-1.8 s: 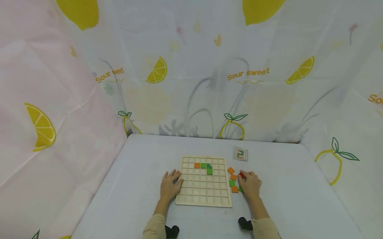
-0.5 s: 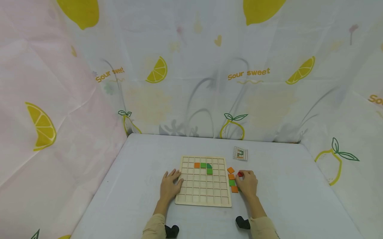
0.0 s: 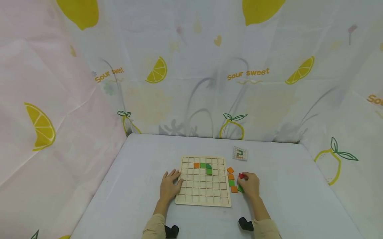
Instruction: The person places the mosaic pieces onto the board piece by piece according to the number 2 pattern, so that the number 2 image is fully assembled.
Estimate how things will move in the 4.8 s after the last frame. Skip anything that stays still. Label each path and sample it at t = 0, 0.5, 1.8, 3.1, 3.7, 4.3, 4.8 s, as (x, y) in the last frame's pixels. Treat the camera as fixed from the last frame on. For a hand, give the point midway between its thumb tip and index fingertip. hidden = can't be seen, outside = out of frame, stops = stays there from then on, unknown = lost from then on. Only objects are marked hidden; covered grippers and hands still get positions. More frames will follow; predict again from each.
red quarter-circle tile: (241, 176) (236, 175) (208, 177) hidden (210, 176) (210, 176) (215, 181)
right hand: (238, 177) (230, 175) (203, 176) (202, 178) (203, 178) (206, 179) (210, 181)

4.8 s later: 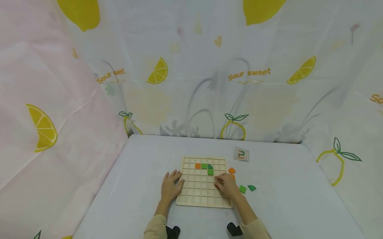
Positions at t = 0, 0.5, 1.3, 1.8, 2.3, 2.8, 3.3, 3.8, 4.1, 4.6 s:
red quarter-circle tile: (217, 182) (218, 184) (253, 181) (253, 182) (253, 182) (253, 182) (258, 177) stops
dark green quarter-circle tile: (252, 188) (252, 188) (252, 188) (250, 187) hidden hidden hidden (261, 182) stops
light green square tile: (242, 189) (242, 189) (242, 189) (243, 188) (242, 186) (246, 184) stops
orange square tile: (236, 190) (236, 190) (236, 190) (236, 190) (234, 187) (238, 183) (243, 177) stops
right hand: (212, 181) (214, 187) (247, 187) (237, 191) (230, 188) (233, 183) (244, 182) (238, 177) (248, 182) (253, 187)

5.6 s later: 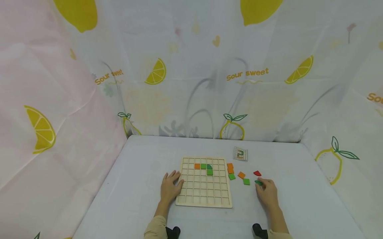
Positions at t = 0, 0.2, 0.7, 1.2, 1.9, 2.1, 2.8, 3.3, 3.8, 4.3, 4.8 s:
dark green quarter-circle tile: (259, 183) (258, 183) (255, 185) (257, 185) (256, 185) (256, 185) (254, 184) (254, 185) (235, 179) (212, 176) (208, 177)
right hand: (255, 183) (252, 184) (251, 186) (252, 186) (253, 186) (252, 186) (251, 187) (251, 186) (232, 180) (209, 177) (204, 179)

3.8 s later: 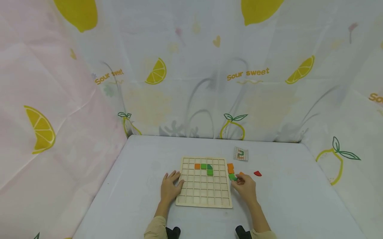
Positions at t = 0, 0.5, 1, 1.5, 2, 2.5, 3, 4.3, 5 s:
dark green quarter-circle tile: (235, 179) (213, 176) (208, 178) stops
right hand: (233, 180) (209, 177) (204, 179) (204, 178) (204, 179) (205, 180) (205, 180) (238, 180) (238, 184)

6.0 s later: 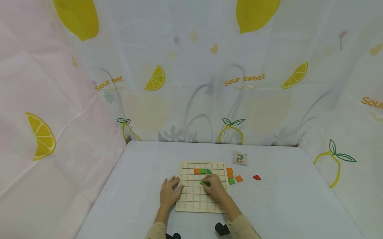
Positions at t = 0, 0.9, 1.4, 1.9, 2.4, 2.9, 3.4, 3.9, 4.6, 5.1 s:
right hand: (200, 184) (199, 185) (198, 185) (200, 185) (198, 186) (198, 184) (223, 178) (234, 181) (240, 179) (238, 180)

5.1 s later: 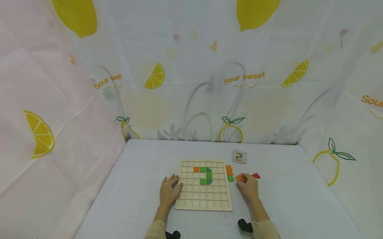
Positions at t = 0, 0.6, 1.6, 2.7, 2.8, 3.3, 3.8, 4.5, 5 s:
red quarter-circle tile: (256, 175) (256, 175) (253, 177) (250, 177) (247, 176) (237, 176) (249, 180) (251, 182) (247, 180)
right hand: (237, 179) (237, 179) (250, 179) (247, 179) (244, 179) (235, 178) (245, 180) (247, 183) (242, 180)

